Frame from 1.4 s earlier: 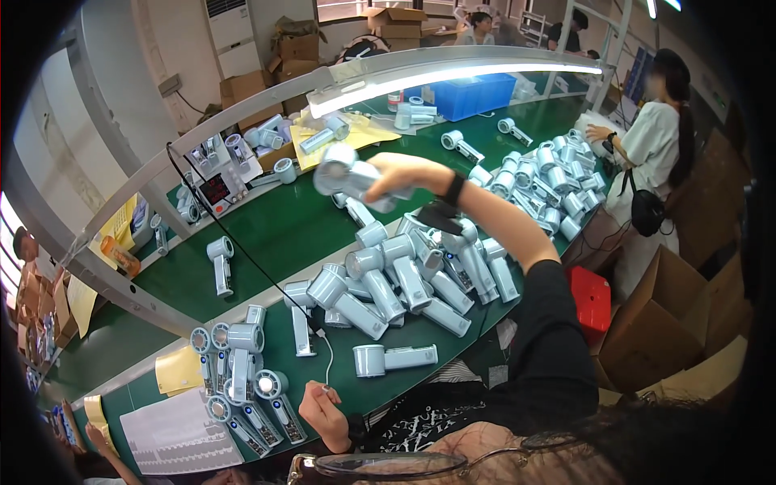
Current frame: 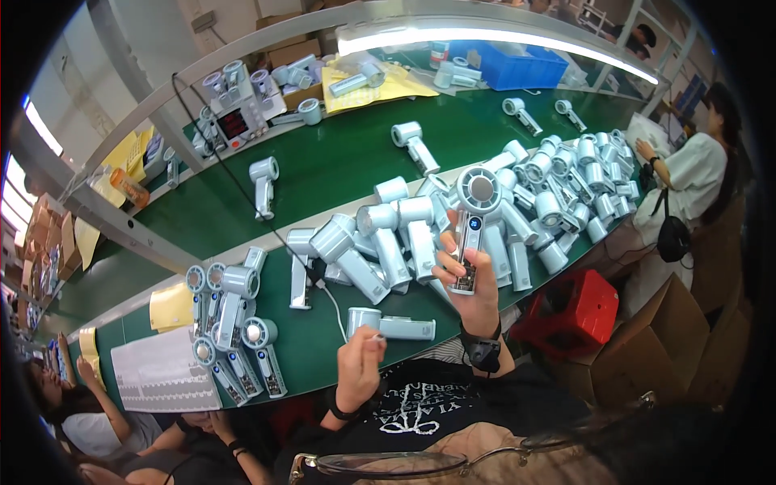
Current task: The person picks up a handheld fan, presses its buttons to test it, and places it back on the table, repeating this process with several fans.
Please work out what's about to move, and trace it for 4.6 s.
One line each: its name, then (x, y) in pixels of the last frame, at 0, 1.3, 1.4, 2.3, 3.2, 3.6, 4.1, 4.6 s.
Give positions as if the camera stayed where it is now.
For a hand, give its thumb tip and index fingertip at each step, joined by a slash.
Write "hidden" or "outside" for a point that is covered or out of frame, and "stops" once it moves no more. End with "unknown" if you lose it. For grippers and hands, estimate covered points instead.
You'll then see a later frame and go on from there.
light blue handheld fan: (473, 221) (456, 270) (451, 269) (447, 287) (631, 312) (535, 200) (428, 139) (447, 128)
light blue handheld fan: (263, 184) (263, 184) (263, 184) (263, 184) (263, 184) (263, 184) (263, 184) (386, 121)
white charging cable: (337, 313) (345, 326) (344, 325) (334, 313) (330, 296) stops
left hand: (372, 336)/(380, 346) (416, 333)/(424, 339) (415, 334)/(418, 337) (399, 345)/(396, 342) (342, 319)/(344, 322) (353, 317)/(356, 321) (352, 320)/(352, 322) (345, 324)/(348, 328)
right hand: (479, 242)/(451, 214) (439, 305)/(434, 238) (433, 306)/(428, 237) (451, 317)/(466, 234) (668, 330)/(675, 234) (568, 190)/(579, 146) (421, 123)/(436, 107) (389, 146)/(403, 131)

